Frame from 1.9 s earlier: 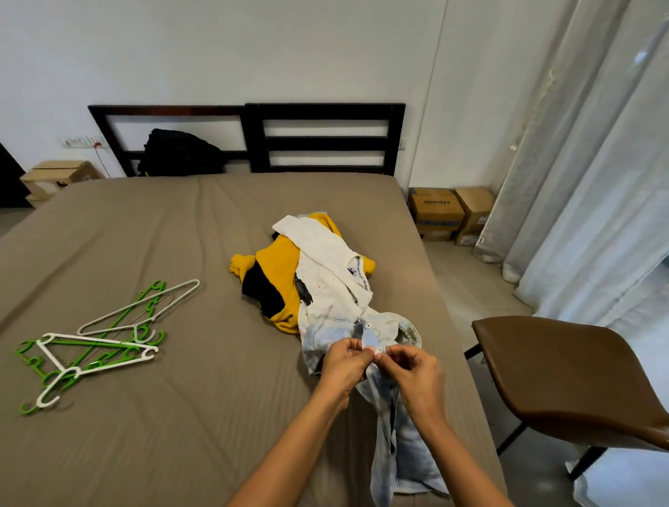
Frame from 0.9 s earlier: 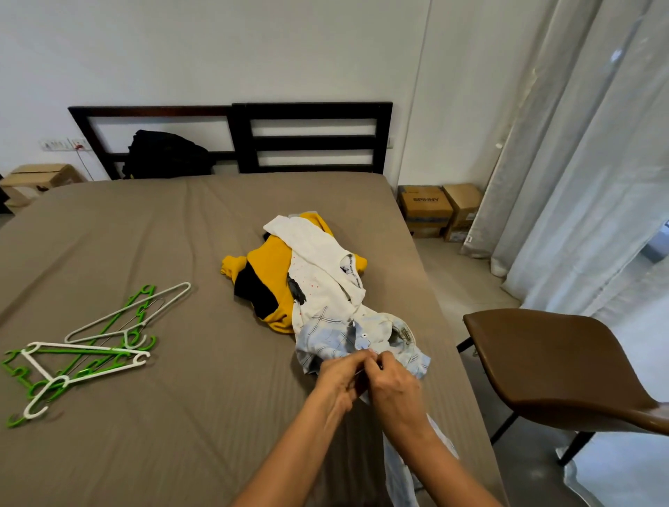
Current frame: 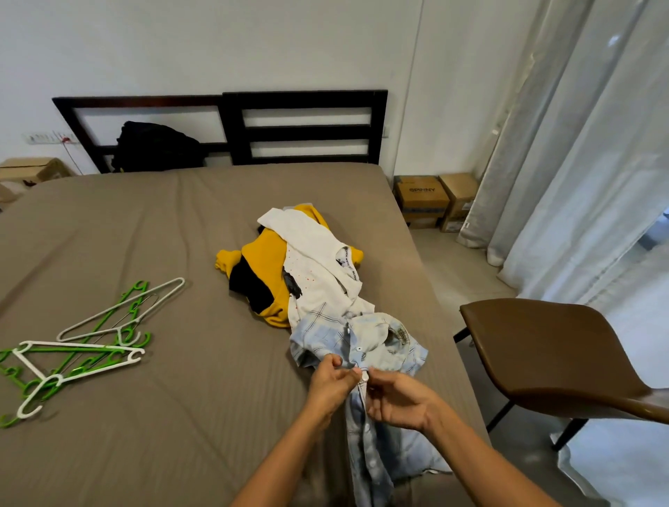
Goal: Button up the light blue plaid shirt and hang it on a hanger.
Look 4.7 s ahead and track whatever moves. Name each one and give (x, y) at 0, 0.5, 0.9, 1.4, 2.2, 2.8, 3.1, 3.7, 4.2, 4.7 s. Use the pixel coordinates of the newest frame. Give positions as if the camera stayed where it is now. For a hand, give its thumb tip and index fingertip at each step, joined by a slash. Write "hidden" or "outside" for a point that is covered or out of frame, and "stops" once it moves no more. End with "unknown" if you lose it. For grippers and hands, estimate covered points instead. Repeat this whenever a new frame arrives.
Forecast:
light blue plaid shirt: (371, 418) (380, 412) (399, 406) (388, 406) (374, 402) (375, 403) (377, 402) (373, 406) stops
left hand: (359, 372)/(347, 368) (363, 360)/(365, 364) (374, 352)/(368, 350) (368, 347)/(357, 339) (367, 344)/(345, 340) (376, 351)/(363, 357) (383, 357)/(369, 354) (375, 360)/(352, 353) (366, 355)/(351, 357) (356, 353)/(343, 357)
right hand: (366, 369)/(360, 375) (376, 365)/(372, 358) (400, 341)/(407, 341) (374, 347)/(378, 337) (378, 350)/(369, 345) (372, 379)/(372, 344) (371, 377)/(375, 345) (368, 369)/(371, 359) (369, 368)/(375, 360) (367, 364)/(368, 358)

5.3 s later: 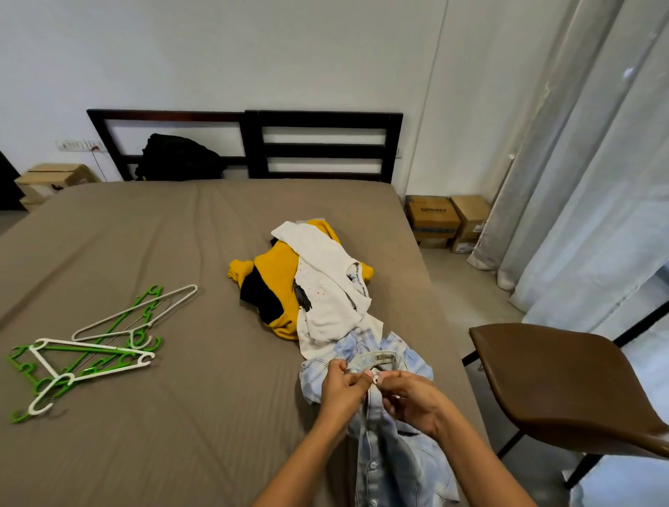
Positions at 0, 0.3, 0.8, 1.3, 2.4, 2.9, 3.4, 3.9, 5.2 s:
light blue plaid shirt: (385, 434) (389, 433) (392, 427) (405, 413) (364, 399) (381, 390) (366, 404) (344, 396) (344, 366)
left hand: (369, 372)/(353, 366) (375, 391)/(358, 382) (387, 355)/(378, 378) (349, 350)/(343, 355) (301, 299)/(301, 296) (305, 274)/(300, 294) (327, 336)/(312, 292) (269, 275)/(249, 247) (136, 395)/(118, 382)
right hand: (377, 380)/(377, 379) (371, 381)/(372, 379) (392, 347)/(390, 328) (420, 312)/(421, 302) (364, 277)/(359, 267) (424, 281)/(416, 263) (459, 288)/(437, 274) (400, 252)/(404, 247) (169, 361)/(159, 345)

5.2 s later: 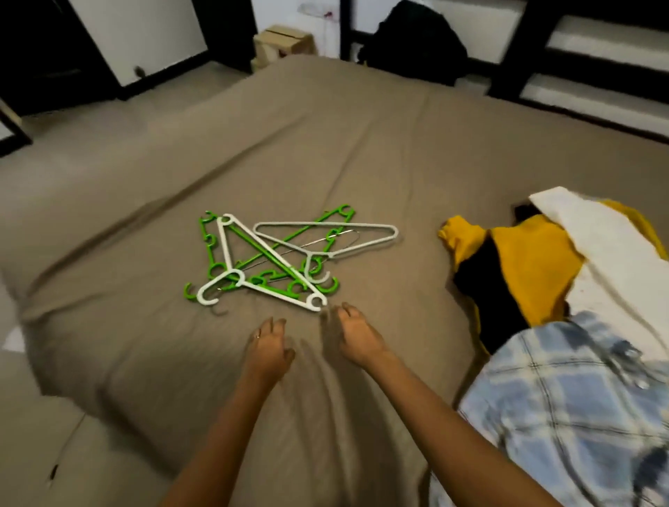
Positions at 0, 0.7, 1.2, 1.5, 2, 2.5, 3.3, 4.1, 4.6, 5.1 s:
light blue plaid shirt: (570, 423) (570, 423) (570, 423) (570, 423) (570, 423) outside outside outside outside outside
white plastic hanger: (256, 268) (281, 262) (466, 286) outside outside outside (649, 412) (653, 403) (663, 413) (662, 406)
left hand: (292, 349)/(280, 317) (289, 352)/(262, 330) (397, 284)/(402, 284) (598, 393)/(612, 397) outside/(608, 311) (632, 339)/(648, 356) (639, 376)/(620, 384) (666, 376)/(625, 363) outside/(643, 399) outside/(650, 403)
right hand: (343, 332)/(337, 300) (333, 301)/(323, 300) (574, 388)/(559, 388) outside outside outside outside outside outside outside

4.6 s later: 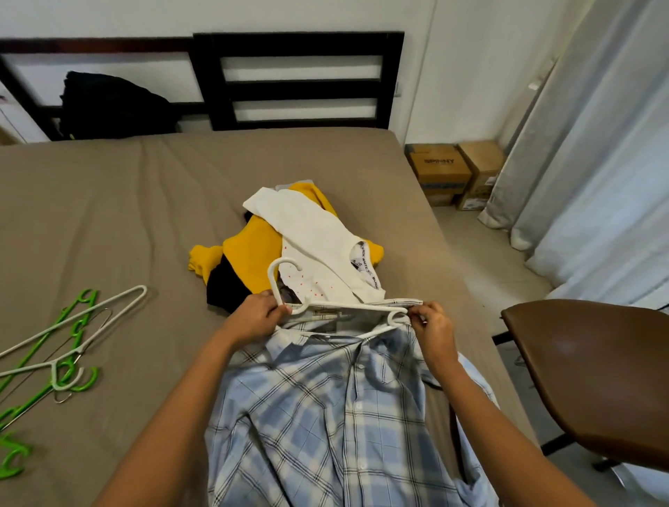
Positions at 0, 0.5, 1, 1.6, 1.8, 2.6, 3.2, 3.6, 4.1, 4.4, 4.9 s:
light blue plaid shirt: (334, 418) (337, 416) (337, 410) (350, 367) (355, 370) (356, 364) (359, 374) (359, 378) (361, 384) (360, 388) (354, 393)
white plastic hanger: (303, 319) (295, 316) (312, 311) (326, 279) stops
left hand: (288, 305)/(282, 320) (283, 304)/(274, 323) (296, 302)/(283, 315) (278, 244)/(278, 249) (322, 305)/(323, 309) (345, 287)/(340, 291) (345, 300)/(345, 296) (343, 306)/(343, 301) (341, 313)/(337, 309) (340, 317)/(335, 313) (345, 322)/(340, 322)
right hand: (413, 319)/(409, 312) (412, 312)/(409, 308) (400, 277)/(395, 267) (361, 289)/(363, 270) (358, 303)/(365, 303) (355, 294)/(357, 294) (359, 296)/(356, 298) (349, 310)/(350, 312) (349, 320)/(349, 329) (356, 323)/(350, 329) (348, 328)/(345, 324)

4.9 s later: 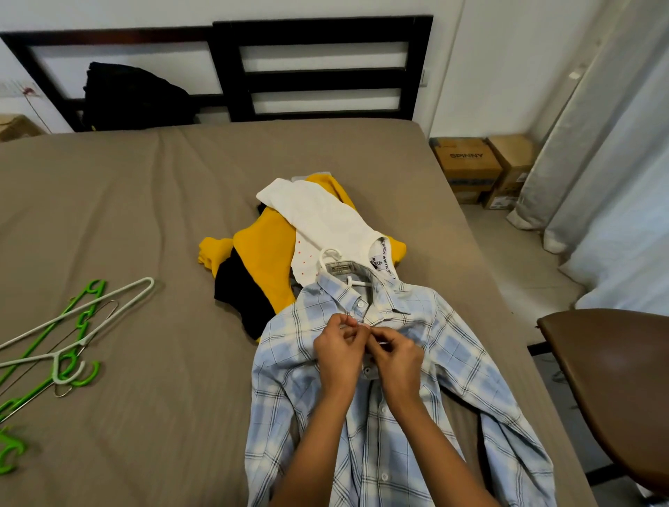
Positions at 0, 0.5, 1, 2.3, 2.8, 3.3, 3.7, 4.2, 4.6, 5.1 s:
light blue plaid shirt: (371, 408) (369, 408) (366, 388) (312, 340) hidden hidden hidden hidden hidden hidden
left hand: (363, 326)/(357, 326) (345, 325)/(336, 315) (327, 312)/(315, 312) outside unknown
right hand: (366, 334)/(363, 329) (360, 332)/(362, 333) (379, 300)/(376, 303) outside unknown

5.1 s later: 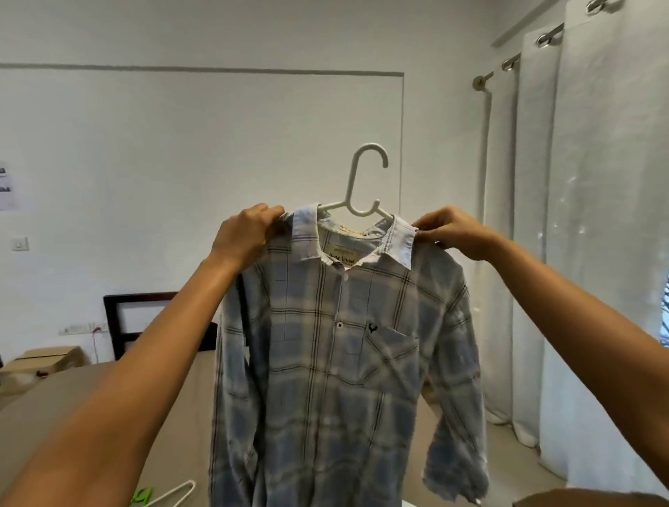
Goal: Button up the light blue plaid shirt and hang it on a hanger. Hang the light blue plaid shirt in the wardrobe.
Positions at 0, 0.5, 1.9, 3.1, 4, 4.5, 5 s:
right hand: (411, 237)/(407, 236) (420, 217)/(418, 213) unknown

